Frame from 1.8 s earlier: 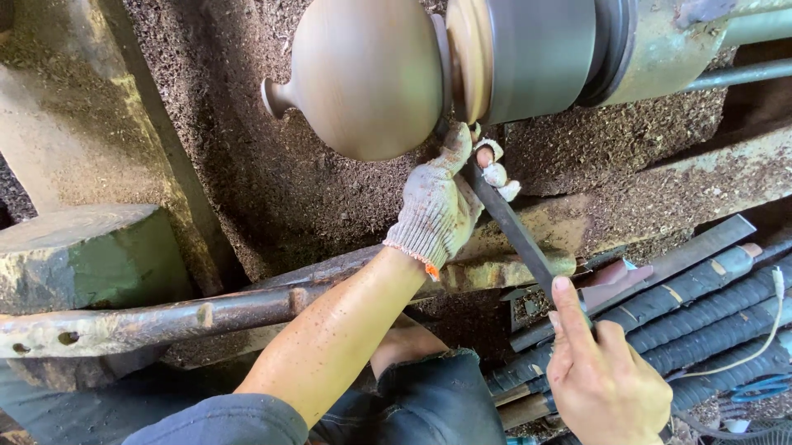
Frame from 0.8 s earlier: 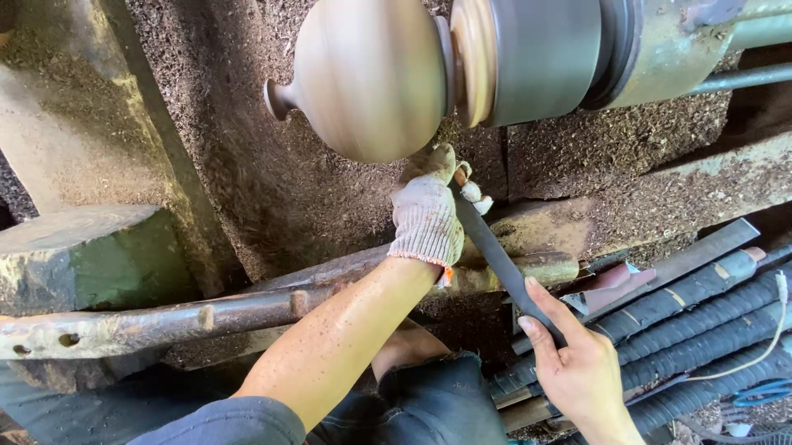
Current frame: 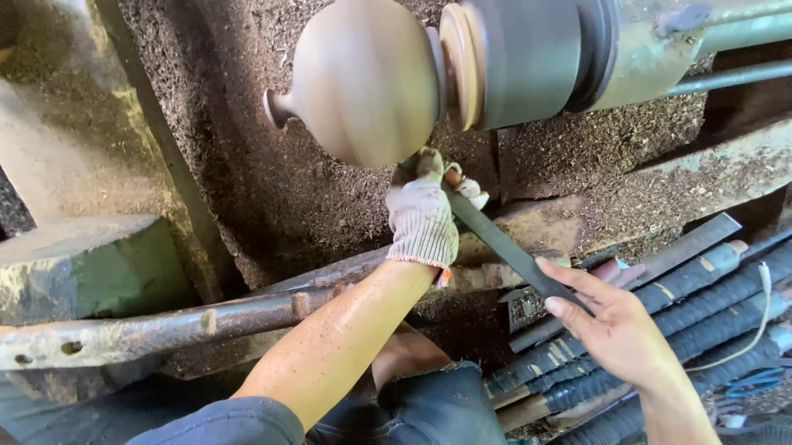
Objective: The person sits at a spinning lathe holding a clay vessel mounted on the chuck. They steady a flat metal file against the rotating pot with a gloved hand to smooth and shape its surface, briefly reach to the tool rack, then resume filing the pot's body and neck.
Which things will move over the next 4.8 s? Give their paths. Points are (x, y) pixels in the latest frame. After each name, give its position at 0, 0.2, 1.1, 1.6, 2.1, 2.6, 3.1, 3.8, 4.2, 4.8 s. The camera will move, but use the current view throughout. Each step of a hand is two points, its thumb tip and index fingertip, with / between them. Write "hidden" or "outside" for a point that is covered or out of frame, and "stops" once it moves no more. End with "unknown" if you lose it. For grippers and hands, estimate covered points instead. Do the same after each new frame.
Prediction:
flat metal file: (510, 251) (512, 245) (510, 237) (468, 260) (473, 260) (481, 255) (455, 343) (423, 349) (428, 285) (422, 290)
left hand: (429, 154)/(447, 163) (445, 150)/(452, 160) (454, 136)/(461, 143) (434, 167)/(434, 175) (431, 160)/(436, 171) (443, 155)/(450, 164) (391, 300)/(409, 256) (439, 267)/(433, 265) (447, 184)/(455, 194) (434, 173)/(442, 180)
right hand: (551, 308)/(546, 268) (559, 311)/(556, 269) (553, 318)/(555, 277) (501, 329)/(507, 292) (506, 332)/(514, 293) (513, 336)/(524, 300) outside/(489, 414) outside/(434, 419) (401, 388)/(432, 356) (404, 382)/(436, 350)

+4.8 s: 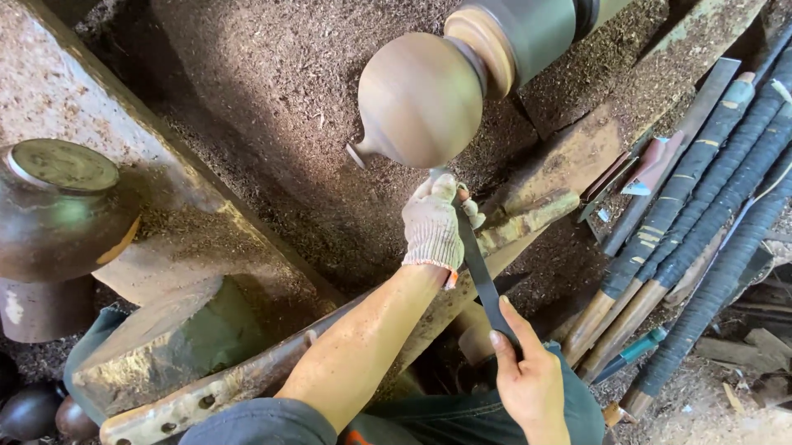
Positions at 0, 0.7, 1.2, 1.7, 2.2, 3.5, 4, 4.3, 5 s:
left hand: (447, 176)/(455, 178) (438, 174)/(446, 180) (450, 167)/(454, 175) (459, 165)/(465, 170) (453, 167)/(460, 171) (468, 169)/(470, 177) (456, 171)/(463, 179) stops
right hand: (495, 334)/(506, 302) (502, 336)/(502, 300) (504, 333)/(514, 299) (513, 330)/(522, 297) (504, 333)/(513, 300) (484, 329)/(498, 300) (490, 338)/(498, 306) (496, 340)/(498, 305) (486, 339)/(495, 307)

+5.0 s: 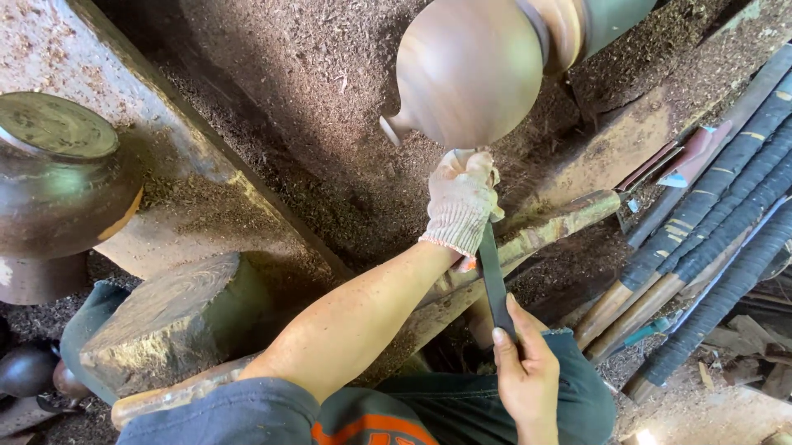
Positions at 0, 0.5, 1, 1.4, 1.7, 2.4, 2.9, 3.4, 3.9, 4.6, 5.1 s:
flat metal file: (490, 257) (492, 255) (504, 253) (485, 252) (483, 251) (459, 242) (456, 253) (463, 256) (455, 256) (459, 245) (468, 241)
left hand: (484, 156)/(487, 160) (491, 152)/(484, 163) (501, 151)/(503, 157) (484, 154)/(485, 160) (473, 153)/(477, 158) (479, 144)/(477, 152) (472, 143)/(474, 149) (484, 146)/(487, 147) (467, 141)/(469, 139) (472, 139)/(474, 147) (479, 145)/(480, 144)
right hand: (498, 332)/(511, 300) (497, 327)/(512, 297) (506, 329)/(524, 299) (491, 330)/(505, 302) (491, 332)/(499, 299) (448, 322)/(469, 282) (447, 323)/(466, 284) (456, 324)/(470, 283) (453, 324)/(467, 282) (455, 327)/(472, 287) (463, 328)/(480, 290)

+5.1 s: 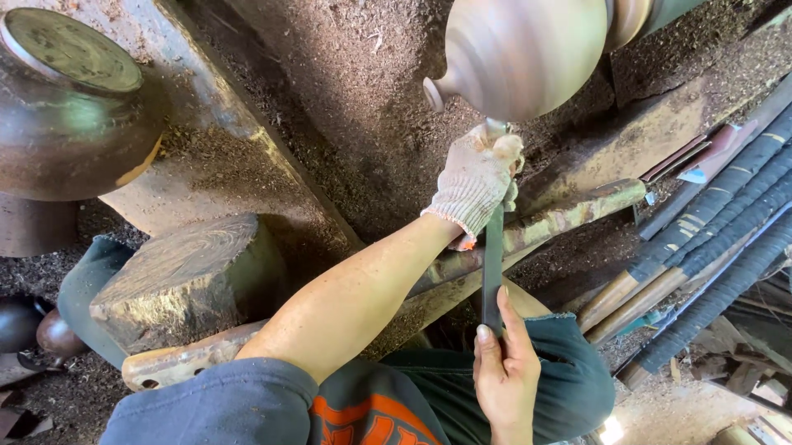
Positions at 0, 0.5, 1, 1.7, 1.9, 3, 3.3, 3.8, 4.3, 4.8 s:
flat metal file: (494, 241) (510, 241) (521, 239) (488, 232) (476, 232) (467, 253) stops
left hand: (516, 142)/(515, 141) (529, 141)/(526, 151) (532, 138)/(531, 149) (506, 132)/(504, 138) (497, 132)/(498, 139) (481, 130)/(484, 132) (480, 128)/(481, 130) (473, 123)/(473, 128) (474, 128)/(472, 127) (486, 124)/(488, 135)
right hand: (480, 329)/(499, 293) (501, 326)/(523, 291) (518, 321)/(538, 286) (480, 317)/(501, 282) (465, 317)/(487, 282) (465, 325)/(476, 282) (465, 324)/(474, 281) (468, 323)/(475, 281) (464, 322)/(472, 280) (455, 327)/(471, 284)

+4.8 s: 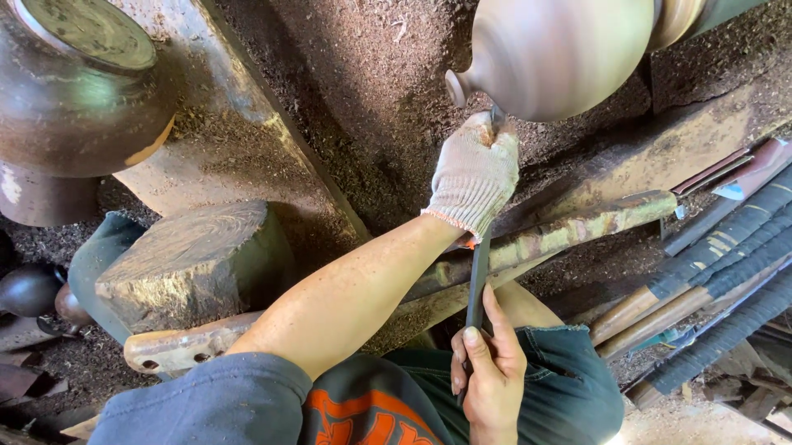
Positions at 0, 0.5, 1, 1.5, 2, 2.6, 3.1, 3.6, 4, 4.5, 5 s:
flat metal file: (480, 257) (491, 254) (511, 242) (534, 241) (496, 255) (462, 231) (438, 257) (425, 262) (432, 274) (451, 256) (449, 237)
left hand: (512, 124)/(514, 136) (520, 135)/(523, 138) (531, 143)/(531, 141) (551, 138)/(553, 146) (509, 146)/(513, 146) (477, 118)/(476, 135) (467, 125)/(473, 116) (451, 128)/(448, 123) (444, 156)/(446, 158) (465, 138)/(464, 139) (463, 125)/(465, 133)
right hand: (467, 331)/(486, 289) (478, 336)/(498, 295) (494, 338)/(517, 300) (526, 333)/(550, 296) (494, 348)/(515, 311) (454, 322)/(475, 286) (425, 332)/(447, 289) (420, 330)/(435, 288) (428, 327)/(456, 288) (437, 328)/(463, 289) (442, 325)/(466, 289)

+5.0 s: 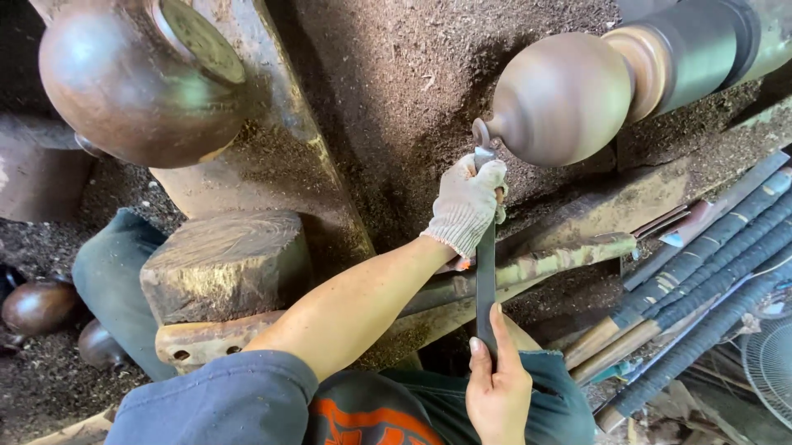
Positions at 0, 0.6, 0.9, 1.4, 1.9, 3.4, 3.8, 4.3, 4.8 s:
flat metal file: (485, 260) (473, 276) (508, 252) (512, 250) (511, 248) (533, 269) (726, 346) (737, 292) (750, 298)
left hand: (502, 163)/(502, 170) (493, 166)/(496, 169) (492, 167)/(497, 165) (496, 164)/(500, 165) (498, 167)/(503, 162) (520, 167)/(521, 166) (513, 128)/(519, 137) (537, 216)/(513, 180) (469, 299)/(451, 249)
right hand: (476, 341)/(498, 308) (464, 341)/(479, 305) (521, 333)/(532, 304) (513, 334)/(528, 304) (510, 333)/(526, 304) (523, 363)/(532, 331) (663, 407)/(669, 386) (675, 316)/(697, 307) (645, 384)/(682, 393)

